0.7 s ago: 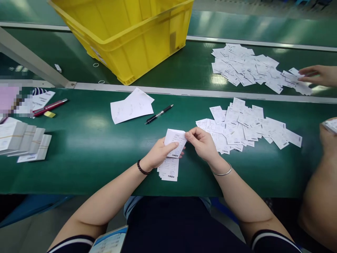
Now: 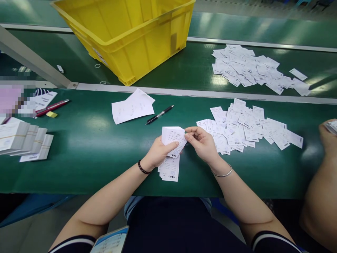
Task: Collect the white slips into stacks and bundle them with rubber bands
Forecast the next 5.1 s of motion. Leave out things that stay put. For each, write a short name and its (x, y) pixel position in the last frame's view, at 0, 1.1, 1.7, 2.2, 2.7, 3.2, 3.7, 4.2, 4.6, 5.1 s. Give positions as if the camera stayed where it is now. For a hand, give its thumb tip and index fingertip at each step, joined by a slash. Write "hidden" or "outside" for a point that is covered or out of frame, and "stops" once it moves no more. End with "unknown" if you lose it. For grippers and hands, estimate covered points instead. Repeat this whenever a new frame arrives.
stack of white slips: (172, 140) (173, 141) (173, 140) (155, 125) (170, 136) (175, 143) (155, 126) (162, 130) (174, 142) (173, 140)
white printed slip: hidden hidden (176, 143) (170, 163) hidden hidden hidden hidden hidden hidden
white printed slip: hidden hidden hidden hidden hidden (177, 144) (175, 153) (170, 164) hidden hidden
left hand: (180, 141)/(179, 137) (180, 141)/(182, 139) (180, 143)/(180, 138) (164, 124)/(164, 120) (175, 136)/(178, 135) (182, 145)/(183, 143) (165, 126)/(165, 123) (167, 127)/(169, 126) (181, 144)/(183, 141) (181, 145)/(182, 139)
right hand: (185, 135)/(186, 134) (186, 133)/(188, 138) (185, 136)/(185, 135) (179, 150)/(175, 150) (185, 136)/(185, 138) (186, 136)/(188, 139) (180, 141)/(180, 141) (177, 147)/(177, 150) (186, 136)/(189, 139) (185, 137)/(186, 135)

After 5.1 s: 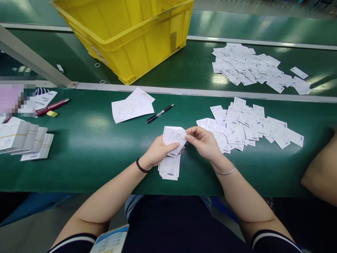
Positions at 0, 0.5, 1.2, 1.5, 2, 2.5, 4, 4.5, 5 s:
stack of white slips: (173, 139) (164, 129) (161, 128) (173, 140) (174, 140) (154, 124) (173, 139) (152, 122) (172, 138)
white printed slip: (176, 142) (173, 144) (169, 162) hidden hidden hidden hidden hidden hidden
white printed slip: hidden hidden hidden hidden (177, 142) (173, 154) hidden hidden hidden
white printed slip: hidden hidden hidden hidden hidden hidden (177, 143) (170, 162) hidden
left hand: (181, 143)/(182, 138) (174, 132)/(173, 129) (167, 126)/(169, 123) (179, 140)/(181, 138) (182, 144)/(183, 138) (160, 121)/(162, 118) (182, 144)/(182, 137) (159, 121)/(158, 114) (179, 139)/(180, 136)
right hand: (185, 136)/(186, 134) (184, 138)/(183, 133) (180, 148)/(177, 148) (186, 133)/(187, 136) (185, 134)/(185, 135) (180, 142)/(180, 140) (186, 134)/(187, 137) (175, 149)/(176, 152) (187, 132)/(187, 136)

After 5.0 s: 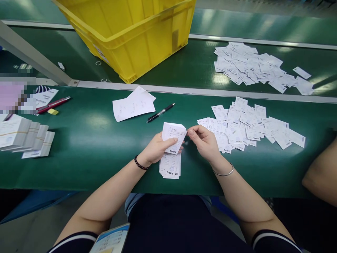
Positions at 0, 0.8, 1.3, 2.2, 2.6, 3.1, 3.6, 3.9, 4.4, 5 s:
stack of white slips: (173, 137) (167, 129) (161, 126) (175, 140) (173, 137) (160, 125) (160, 126) (174, 139) (176, 141) (154, 122)
white printed slip: hidden (176, 144) (166, 161) hidden hidden hidden hidden hidden hidden hidden
white printed slip: hidden hidden hidden hidden (177, 142) (175, 143) (168, 160) hidden hidden hidden
white printed slip: hidden hidden hidden hidden hidden hidden hidden hidden (178, 143) (169, 159)
left hand: (180, 138)/(181, 135) (176, 133)/(175, 130) (166, 124)/(168, 121) (182, 142)/(184, 138) (181, 142)/(181, 136) (170, 127)/(170, 124) (167, 123)/(168, 121) (179, 137)/(182, 136) (183, 141)/(184, 139) (161, 118)/(161, 115)
right hand: (188, 131)/(188, 135) (186, 135)/(188, 138) (176, 149)/(179, 152) (186, 134)/(187, 135) (186, 135)/(185, 130) (185, 137)/(186, 138) (176, 149)/(177, 149) (188, 132)/(189, 136) (187, 134)/(190, 138) (176, 148)/(176, 151)

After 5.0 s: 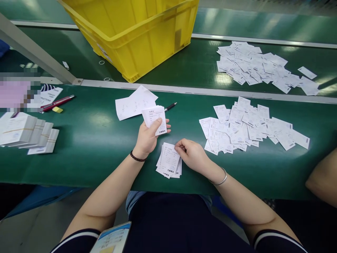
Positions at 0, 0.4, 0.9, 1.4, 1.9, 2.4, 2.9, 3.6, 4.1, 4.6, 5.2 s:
stack of white slips: (155, 120) (173, 134) (177, 139) (159, 123) (167, 129) (176, 139) (177, 140) (178, 141) (175, 137) (156, 121) (178, 140)
white printed slip: hidden hidden (179, 140) (176, 151) (171, 160) hidden hidden hidden hidden hidden hidden
white printed slip: hidden hidden hidden hidden hidden hidden hidden hidden (179, 142) (171, 158) hidden
left hand: (162, 117)/(162, 114) (180, 135)/(181, 134) (184, 142)/(185, 141) (168, 123)/(169, 122) (171, 124)/(174, 127) (182, 139)/(184, 136) (184, 141)/(185, 138) (186, 143)/(185, 139) (183, 141)/(181, 135) (166, 121)/(164, 117) (183, 140)/(184, 136)
right hand: (177, 147)/(177, 150) (188, 132)/(187, 135) (188, 132)/(190, 136) (182, 139)/(182, 140) (180, 142)/(178, 144) (189, 133)/(191, 137) (189, 133)/(191, 137) (188, 132)/(191, 136) (187, 134)/(188, 128) (179, 148)/(175, 147) (191, 130)/(192, 136)

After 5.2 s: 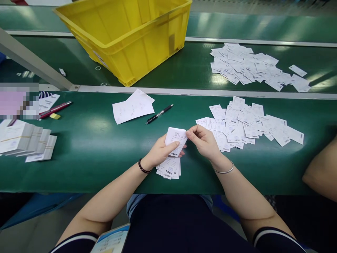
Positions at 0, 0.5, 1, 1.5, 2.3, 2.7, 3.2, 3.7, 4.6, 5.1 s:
stack of white slips: (175, 141) (175, 141) (155, 124) (159, 126) (176, 141) (162, 127) (154, 124) (155, 125) (175, 141) (176, 141)
white printed slip: hidden (177, 142) (172, 151) (169, 161) hidden hidden hidden hidden hidden hidden
white printed slip: hidden hidden hidden hidden (177, 142) (173, 145) (168, 161) hidden hidden hidden
left hand: (180, 141)/(181, 137) (182, 142)/(180, 137) (166, 125)/(164, 121) (168, 126)/(166, 123) (182, 142)/(182, 138) (173, 132)/(171, 129) (166, 125)/(164, 121) (166, 125)/(165, 123) (180, 139)/(180, 136) (182, 142)/(181, 137)
right hand: (187, 131)/(189, 136) (185, 133)/(187, 136) (181, 140)/(180, 140) (176, 147)/(175, 149) (185, 133)/(188, 137) (183, 138)/(183, 136) (168, 167)/(167, 146) (165, 199)/(153, 158) (188, 130)/(189, 135) (187, 133)/(187, 135)

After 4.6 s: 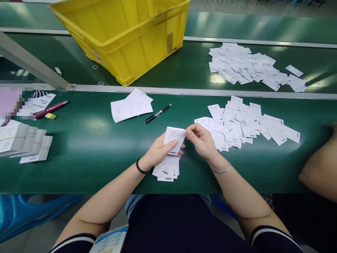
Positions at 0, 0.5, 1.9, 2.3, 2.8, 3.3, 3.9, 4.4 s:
stack of white slips: (174, 141) (175, 140) (156, 126) (173, 140) (173, 139) (158, 126) (166, 132) (174, 140)
white printed slip: hidden (176, 141) (167, 162) hidden hidden hidden hidden hidden
white printed slip: hidden hidden hidden hidden (175, 140) (172, 144) (168, 162) hidden
left hand: (179, 139)/(179, 136) (181, 141)/(180, 136) (158, 120)/(163, 121) (178, 138)/(180, 138) (179, 139)/(178, 136) (168, 128)/(166, 125) (169, 129)/(172, 131) (179, 139)/(181, 138)
right hand: (187, 130)/(187, 134) (185, 132)/(186, 134) (175, 148)/(173, 148) (184, 130)/(186, 134) (182, 132)/(183, 132) (180, 136)/(182, 136) (179, 135)/(181, 138) (183, 132)/(186, 136)

